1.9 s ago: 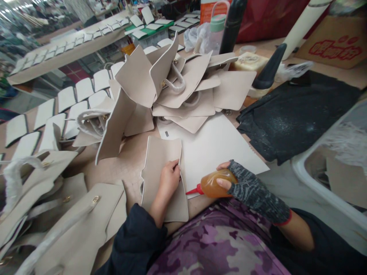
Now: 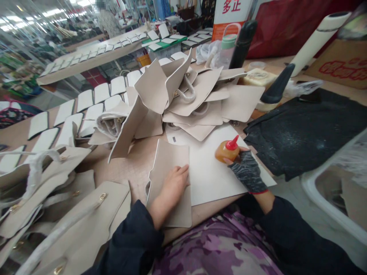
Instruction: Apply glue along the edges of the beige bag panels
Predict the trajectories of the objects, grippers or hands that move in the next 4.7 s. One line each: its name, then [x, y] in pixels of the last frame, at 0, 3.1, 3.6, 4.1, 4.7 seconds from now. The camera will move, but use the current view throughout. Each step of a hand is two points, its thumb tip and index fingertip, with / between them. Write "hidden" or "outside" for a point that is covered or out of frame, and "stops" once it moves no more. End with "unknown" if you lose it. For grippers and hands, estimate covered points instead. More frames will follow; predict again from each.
amber glue bottle with red nozzle: [227, 151] [226, 153] [231, 154] [232, 156] [227, 167]
beige bag panel with handles: [170, 183] [161, 81] stops
beige bag panel with handles: [89, 223] [92, 222] [86, 221] [159, 193] [165, 179]
left hand: [188, 183]/[192, 174] [83, 260]/[95, 222] [47, 220]/[53, 196] [136, 184]/[142, 169] [181, 179]/[176, 178]
right hand: [226, 157]/[234, 147] [230, 163]/[234, 151] [226, 159]/[232, 149] [237, 162]/[233, 150] [235, 167]/[231, 156]

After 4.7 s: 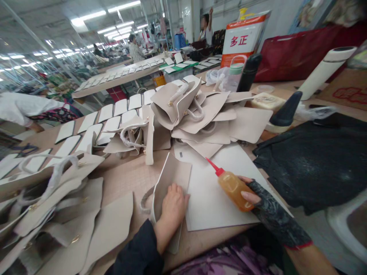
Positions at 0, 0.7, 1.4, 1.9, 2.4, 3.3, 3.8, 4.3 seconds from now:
amber glue bottle with red nozzle: [235, 189] [221, 187] [217, 182] [218, 185] [217, 195] [213, 224] [212, 233] [248, 194]
left hand: [186, 196]/[181, 195] [179, 189]/[181, 193] [181, 189]/[184, 192] [181, 190]/[184, 192] [181, 189]/[184, 192] [181, 190]/[184, 192] [181, 191]/[184, 193] [181, 196]/[186, 193]
right hand: [243, 190]/[239, 178] [225, 183]/[227, 177] [219, 178]/[224, 172] [221, 181]/[225, 176] [221, 190]/[224, 185] [217, 217]/[218, 210] [216, 225]/[216, 216] [254, 195]/[239, 193]

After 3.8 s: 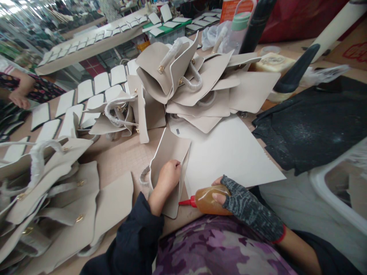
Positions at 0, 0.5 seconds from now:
amber glue bottle with red nozzle: [212, 199] [248, 163]
right hand: [216, 193]/[215, 185] [256, 162]/[239, 162]

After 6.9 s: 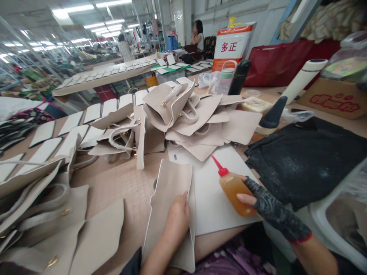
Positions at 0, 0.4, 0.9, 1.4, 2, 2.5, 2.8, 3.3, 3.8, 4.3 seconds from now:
amber glue bottle with red nozzle: [237, 192] [240, 198] [225, 183] [224, 177] [225, 183] [229, 202] [232, 214] [237, 233] [252, 204] [238, 182]
left hand: [185, 203]/[189, 193] [187, 202]/[194, 193] [187, 201]/[191, 194] [187, 201]/[190, 193] [188, 201]/[189, 193] [189, 202]/[189, 193] [190, 202]/[189, 193] [190, 203]/[190, 193] [190, 208]/[193, 200] [192, 210]/[196, 177]
right hand: [236, 193]/[233, 177] [250, 193]/[243, 184] [232, 177]/[233, 171] [228, 171]/[228, 165] [230, 176]/[229, 171] [234, 194]/[233, 186] [238, 207]/[236, 198] [242, 223]/[238, 212] [255, 198]/[242, 195] [243, 183]/[229, 180]

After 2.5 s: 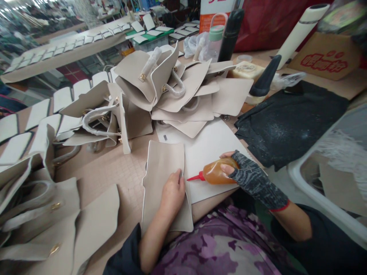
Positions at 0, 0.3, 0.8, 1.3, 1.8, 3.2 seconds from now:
amber glue bottle with red nozzle: [218, 172] [221, 183] [225, 198] [240, 171] [227, 153] [210, 168]
beige bag panel with handles: [166, 186] [166, 185] [166, 185] [167, 185] [168, 187] [180, 190]
left hand: [181, 178]/[181, 170] [182, 178]/[181, 170] [182, 178]/[182, 170] [183, 183]/[185, 175] [184, 184]/[187, 154] [176, 188]/[179, 168]
right hand: [223, 165]/[222, 157] [227, 175]/[225, 167] [230, 188]/[227, 179] [243, 165]/[230, 164] [231, 154]/[218, 153] [215, 160]/[202, 161]

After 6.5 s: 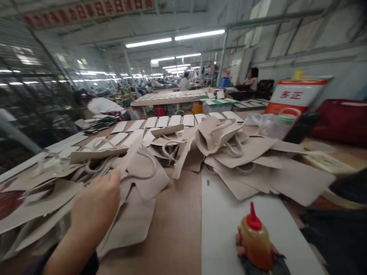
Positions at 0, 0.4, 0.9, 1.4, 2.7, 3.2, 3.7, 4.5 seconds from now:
amber glue bottle with red nozzle: hidden [264, 242] [275, 251] [276, 251] [276, 250] [274, 249] [272, 248] [266, 233]
beige bag panel with handles: [138, 174] [185, 230] [182, 230] [178, 231] [175, 227] [188, 235] [201, 242] [202, 243]
left hand: [115, 184]/[121, 180] [210, 246]/[209, 235] [198, 219]/[194, 215] [196, 233]/[193, 219] [185, 219]/[187, 224] unknown

